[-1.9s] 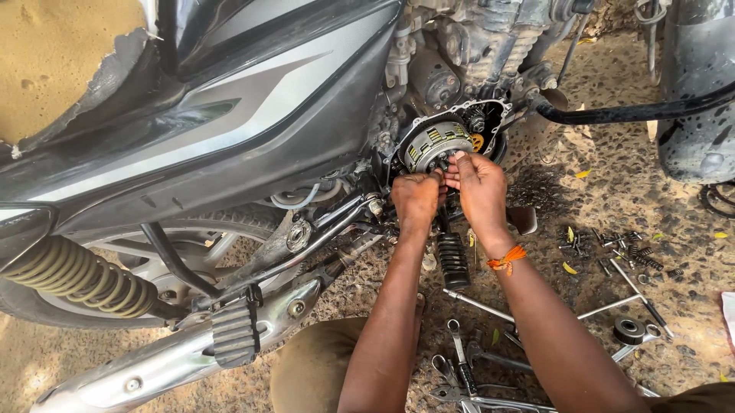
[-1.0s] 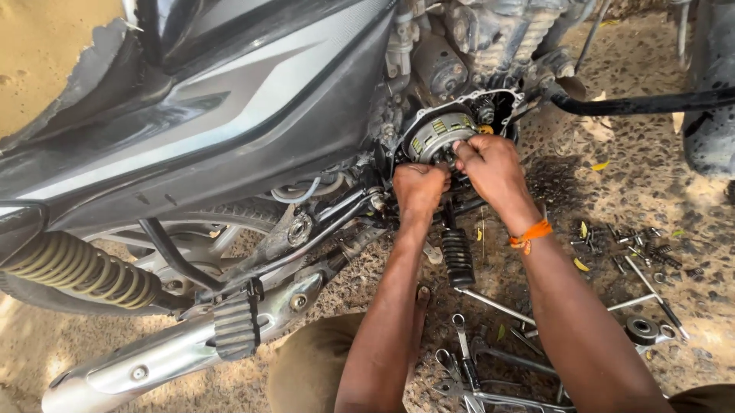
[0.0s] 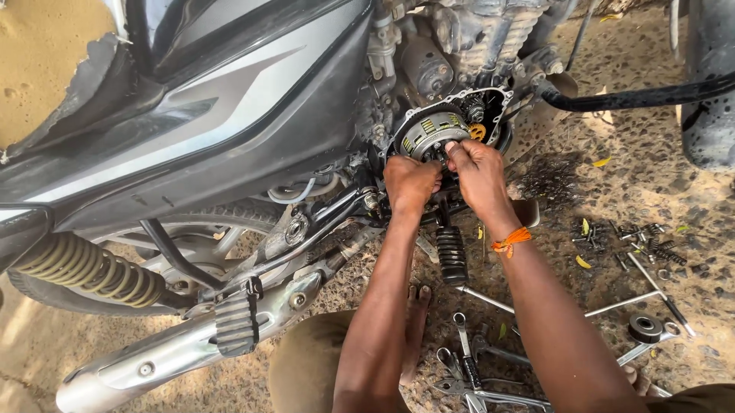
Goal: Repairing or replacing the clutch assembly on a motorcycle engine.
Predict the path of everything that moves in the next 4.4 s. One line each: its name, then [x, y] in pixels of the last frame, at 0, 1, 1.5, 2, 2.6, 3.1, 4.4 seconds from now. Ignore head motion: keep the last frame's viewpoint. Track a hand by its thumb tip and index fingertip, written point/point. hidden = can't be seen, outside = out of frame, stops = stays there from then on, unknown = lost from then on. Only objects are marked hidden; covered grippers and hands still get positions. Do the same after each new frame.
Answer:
round metal clutch assembly: [435, 137] [439, 128] [441, 127] [446, 126] [485, 112] [481, 135] [538, 148]
left hand: [436, 164]/[437, 176] [411, 140]/[428, 147] [411, 136]/[428, 147] [443, 145]/[443, 149] [478, 138]/[474, 153] [480, 140]/[473, 154] [436, 227]/[424, 231]
right hand: [449, 146]/[451, 165] [451, 162]/[459, 137] [438, 170]/[475, 153] [449, 164]/[471, 145] [671, 327]/[691, 325] outside [655, 303]/[658, 303]

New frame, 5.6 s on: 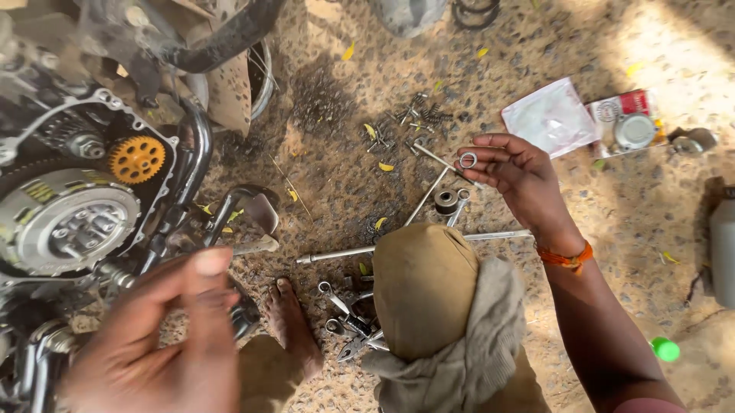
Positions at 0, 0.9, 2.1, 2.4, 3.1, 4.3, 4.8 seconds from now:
grey cloth rag: [471, 350] [471, 350] [429, 353] outside outside outside outside
thin metal ring washer: [467, 159] [533, 140] stops
left hand: [214, 266]/[210, 263] [290, 391]/[269, 375] outside/[374, 397] outside [340, 364]/[344, 336] [367, 356]/[368, 347] [385, 347]/[395, 353]
right hand: [492, 163]/[478, 141] [549, 143]/[552, 137] [431, 128]/[438, 125] [474, 163]/[471, 160] outside/[343, 408] outside/[343, 406] [407, 381]/[393, 370]

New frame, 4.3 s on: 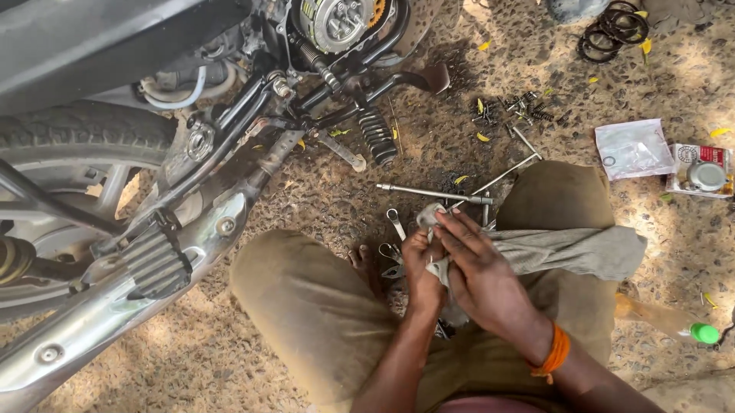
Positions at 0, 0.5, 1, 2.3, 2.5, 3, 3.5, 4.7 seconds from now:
grey cloth rag: [528, 252] [504, 257] [498, 259] [485, 254] [482, 255] [577, 248] stops
steel lock washer: hidden hidden hidden hidden [473, 217] [462, 222] [450, 228] hidden
left hand: [441, 231]/[446, 224] [466, 223]/[473, 229] [470, 231]/[476, 225] [440, 233]/[444, 215] [432, 235]/[435, 220] [439, 234]/[446, 228] [436, 236]/[441, 228] [402, 174]/[401, 169]
right hand: [453, 263]/[439, 229] [501, 225]/[494, 212] [536, 203]/[523, 192] [473, 237]/[476, 220] [487, 223]/[488, 206] [460, 254]/[461, 249] [456, 240]/[456, 232] [409, 183]/[403, 159]

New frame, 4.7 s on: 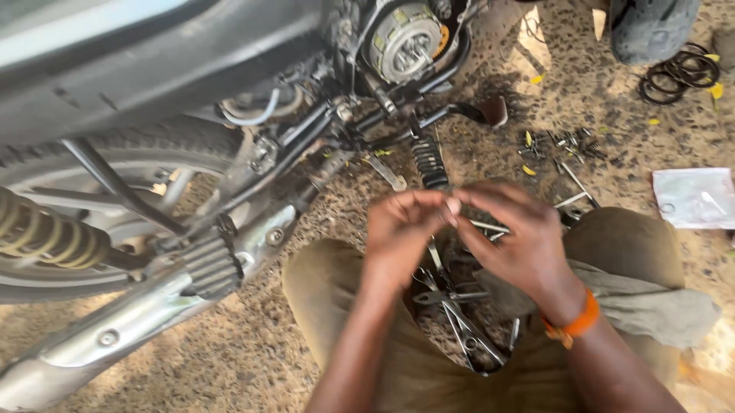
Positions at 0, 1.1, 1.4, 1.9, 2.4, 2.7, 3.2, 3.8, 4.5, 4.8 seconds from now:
left hand: [452, 205]/[451, 199] [407, 152]/[396, 139] [405, 154]/[397, 146] [410, 162]/[402, 162] [411, 167]/[404, 164] [415, 168]/[406, 165] [414, 168]/[406, 164] [413, 170]/[406, 161] [418, 95]/[413, 103] [410, 78]/[424, 95]
right hand: [460, 216]/[459, 192] [422, 84]/[426, 64] [422, 84]/[426, 66] [419, 86]/[422, 67] [416, 83]/[422, 75] [418, 90]/[412, 76] [415, 83]/[415, 71] [416, 79]/[424, 66] [414, 84]/[418, 66] [416, 88]/[414, 66]

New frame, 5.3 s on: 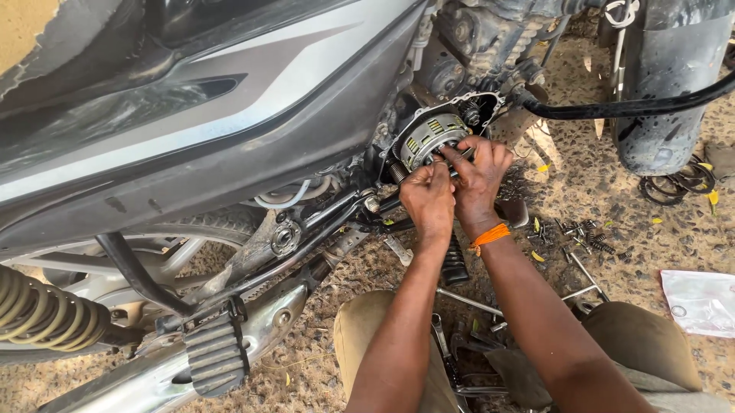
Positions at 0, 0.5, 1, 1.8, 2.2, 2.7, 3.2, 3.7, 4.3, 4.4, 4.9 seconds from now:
grey cloth rag: [517, 376] [517, 376] [517, 376] [517, 376] [517, 376] [517, 376] [682, 395] [568, 300] [607, 306] [608, 307] [597, 298]
left hand: [442, 161]/[451, 185] [444, 158]/[454, 175] [428, 178]/[441, 189] [427, 184]/[423, 214] [430, 183]/[420, 218] [511, 233]/[513, 222] [523, 231]/[532, 220] [526, 239]/[535, 216] [531, 246]/[538, 229] [532, 243]/[538, 228] [537, 256]/[536, 240]
right hand: [444, 165]/[443, 149] [468, 171]/[464, 154] [531, 309]/[546, 296] [488, 282]/[494, 279] [493, 270]/[501, 272] [550, 244]/[549, 237] [537, 319]/[548, 313] [556, 273]/[553, 258] [595, 249]/[590, 236] [593, 252]/[587, 237] [597, 247]/[599, 240]

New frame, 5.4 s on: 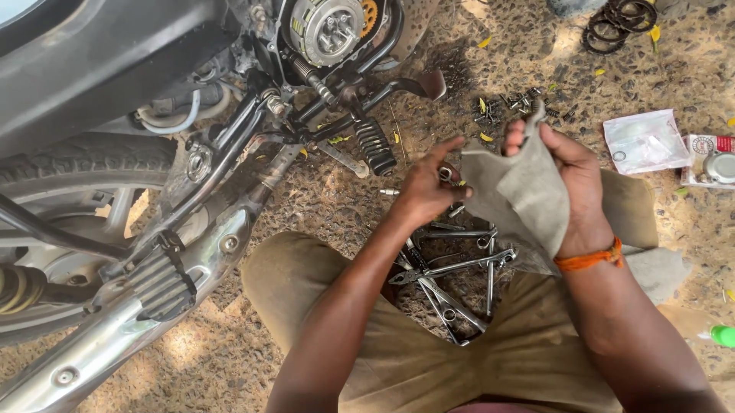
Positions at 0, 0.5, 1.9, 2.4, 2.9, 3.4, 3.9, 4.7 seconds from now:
grey cloth rag: [523, 201] [530, 184] [490, 218] [492, 227] [490, 224] [501, 243] [500, 236] [499, 235]
small steel lock nut: [446, 174] hidden [431, 181] [432, 174] [434, 166] [448, 165] [454, 167] [464, 170]
left hand: [473, 191]/[460, 134] [450, 184]/[433, 189] [463, 187]/[455, 190] [433, 158]/[439, 167] [430, 166]/[437, 146] [442, 171]/[444, 157] [448, 172]/[451, 172] [434, 159]/[424, 126]
right hand: [548, 130]/[524, 128] [643, 104]/[632, 94] [511, 135]/[521, 126] [466, 173]/[459, 162] [458, 175]/[461, 161] [456, 177]/[455, 165] [450, 185]/[451, 158] [462, 182]/[473, 157]

